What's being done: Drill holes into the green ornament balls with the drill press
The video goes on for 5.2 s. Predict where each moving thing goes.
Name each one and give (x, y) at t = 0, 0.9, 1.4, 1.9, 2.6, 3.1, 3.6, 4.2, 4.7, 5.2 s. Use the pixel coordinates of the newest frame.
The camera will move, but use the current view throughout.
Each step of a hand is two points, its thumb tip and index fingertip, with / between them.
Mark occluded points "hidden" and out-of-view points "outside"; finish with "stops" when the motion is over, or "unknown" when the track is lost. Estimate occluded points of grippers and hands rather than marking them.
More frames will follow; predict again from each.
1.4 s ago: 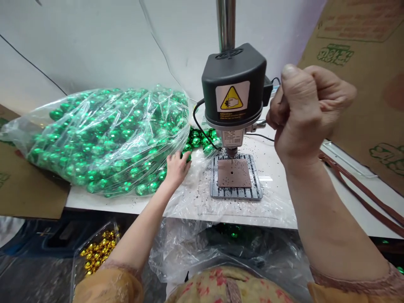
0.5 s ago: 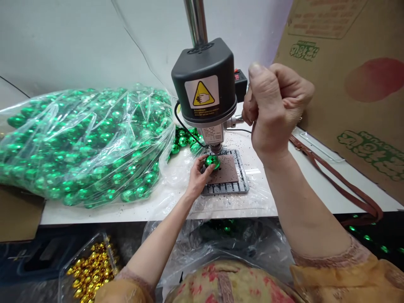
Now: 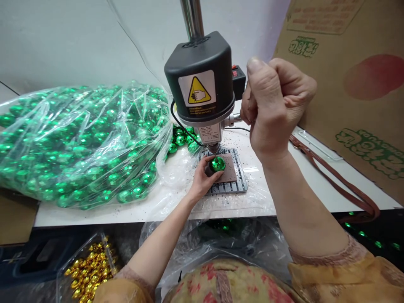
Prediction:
drill press feed lever: (241, 117) (241, 123) (241, 126) (241, 129) (239, 119) (237, 115) (236, 116) (237, 119) stops
green ornament ball: hidden hidden hidden hidden hidden hidden (176, 143) (202, 161) (212, 160) (212, 160)
left hand: (223, 171)/(215, 157) (224, 171)/(216, 158) (224, 171)/(215, 158) (224, 171)/(216, 158) (230, 247)/(241, 241) (183, 146)/(184, 136) (178, 140)/(176, 135) (200, 157)/(196, 154) (213, 160)/(205, 152) (215, 166)/(209, 155)
right hand: (250, 60)/(261, 109) (253, 114)/(263, 146) (250, 132)/(264, 155) (245, 137)/(261, 158) (248, 59)/(259, 112) (250, 71)/(260, 119) (251, 71)/(257, 120) (251, 67)/(259, 119) (256, 64)/(260, 116) (258, 65)/(262, 115)

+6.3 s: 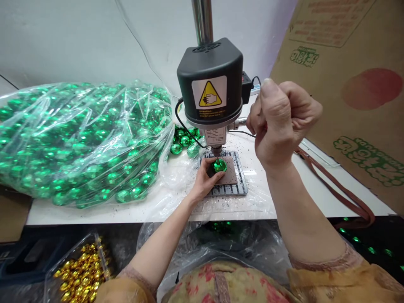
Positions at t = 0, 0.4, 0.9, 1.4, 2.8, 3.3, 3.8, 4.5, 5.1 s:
drill press feed lever: (247, 121) (246, 125) (247, 128) (247, 130) (242, 121) (245, 122) stops
green ornament ball: (193, 151) (193, 151) (193, 151) (193, 151) (194, 149) (200, 170) (208, 165) (215, 162) (218, 165)
left hand: (225, 171)/(216, 161) (226, 172)/(217, 161) (225, 171)/(217, 161) (225, 172)/(217, 161) (198, 153)/(198, 145) (207, 174)/(201, 160) (207, 162)/(202, 157) (218, 167)/(212, 157) (223, 173)/(216, 160)
right hand: (264, 85)/(268, 125) (268, 110)/(270, 145) (259, 131)/(269, 155) (254, 144)/(267, 162) (264, 79)/(269, 120) (266, 80)/(270, 121) (268, 80)/(268, 124) (268, 83)/(270, 124) (264, 85)/(268, 128)

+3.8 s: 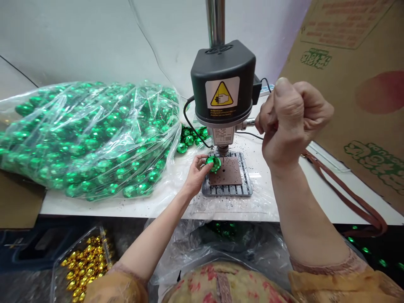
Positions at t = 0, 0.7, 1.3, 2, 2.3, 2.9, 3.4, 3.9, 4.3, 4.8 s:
drill press feed lever: (256, 122) (255, 122) (255, 121) (253, 124) (253, 125) (253, 128) (254, 132) (253, 120) stops
green ornament ball: (213, 164) (220, 161) (223, 165) (225, 166) (225, 166) (225, 166) (225, 167) (226, 189) (233, 238) hidden
left hand: (213, 161)/(208, 156) (223, 166)/(217, 156) (228, 173)/(221, 159) (229, 172)/(222, 160) (229, 172)/(222, 160) (229, 173)/(222, 161) (229, 173)/(222, 161) (233, 203)/(233, 192) (202, 185)/(210, 181) (190, 152)/(187, 142)
right hand: (281, 80)/(277, 124) (281, 83)/(280, 124) (276, 86)/(277, 128) (271, 111)/(287, 145) (273, 120)/(285, 147) (268, 138)/(277, 158) (260, 147)/(276, 164) (273, 65)/(279, 109) (279, 73)/(281, 114) (279, 78)/(279, 118)

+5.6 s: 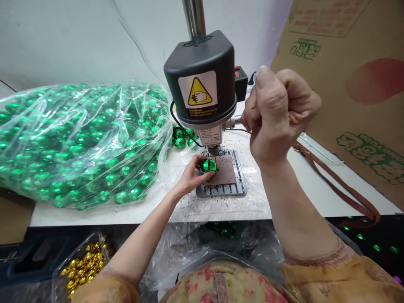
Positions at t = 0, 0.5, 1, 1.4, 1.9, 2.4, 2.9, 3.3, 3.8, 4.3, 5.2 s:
drill press feed lever: (242, 120) (244, 119) (243, 119) (241, 120) (241, 124) (241, 127) (242, 130) (239, 121) (238, 121) (236, 120) (240, 123)
green ornament ball: (209, 166) (213, 165) (218, 167) (218, 166) (217, 166) (217, 166) (217, 167) (214, 168) hidden hidden hidden
green ornament ball: (181, 143) (181, 143) (181, 143) (181, 143) (181, 143) (181, 143) (181, 143) (181, 143) (181, 143) (178, 143) (200, 163)
left hand: (213, 172)/(208, 159) (217, 171)/(213, 157) (222, 173)/(216, 159) (222, 173)/(216, 158) (223, 173)/(217, 158) (223, 173)/(217, 158) (224, 173)/(217, 159) (222, 174)/(213, 160) (231, 254)/(248, 252) (183, 146)/(186, 141) (201, 162)/(200, 154)
right hand: (261, 69)/(265, 115) (263, 72)/(262, 113) (257, 52)/(266, 105) (258, 83)/(268, 128) (257, 117)/(269, 148) (250, 137)/(266, 158) (245, 148)/(263, 167) (256, 80)/(263, 126) (259, 81)/(265, 127) (257, 88)/(262, 131) (257, 86)/(266, 134)

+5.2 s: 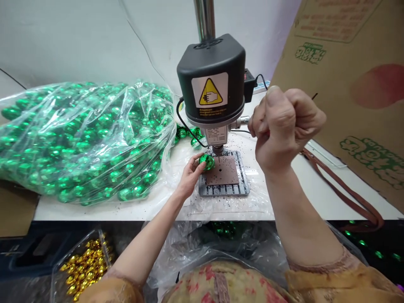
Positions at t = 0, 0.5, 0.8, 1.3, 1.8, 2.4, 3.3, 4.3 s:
green ornament ball: (206, 162) (216, 164) (222, 165) (222, 165) (221, 165) (221, 165) (217, 170) hidden
right hand: (269, 87)/(274, 133) (257, 102)/(249, 123) (269, 89)/(271, 130) (266, 105)/(276, 141) (263, 121)/(273, 149) (257, 137)/(269, 159) (274, 51)/(276, 109) (269, 73)/(274, 116)

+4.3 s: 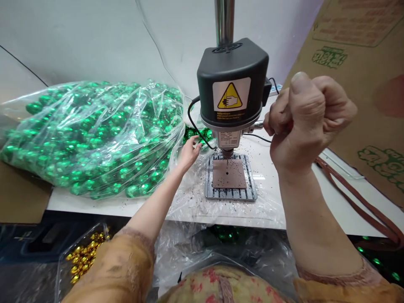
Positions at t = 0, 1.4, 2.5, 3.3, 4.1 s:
green ornament ball: (197, 143) (225, 167) (229, 169) (229, 169) (225, 174)
left hand: (201, 145)/(202, 140) (229, 172)/(221, 159) (234, 176)/(226, 161) (235, 175)/(226, 162) (232, 183)/(226, 170)
right hand: (294, 77)/(295, 122) (294, 79)/(294, 127) (292, 117)/(288, 151) (278, 140)/(285, 163) (292, 65)/(298, 114)

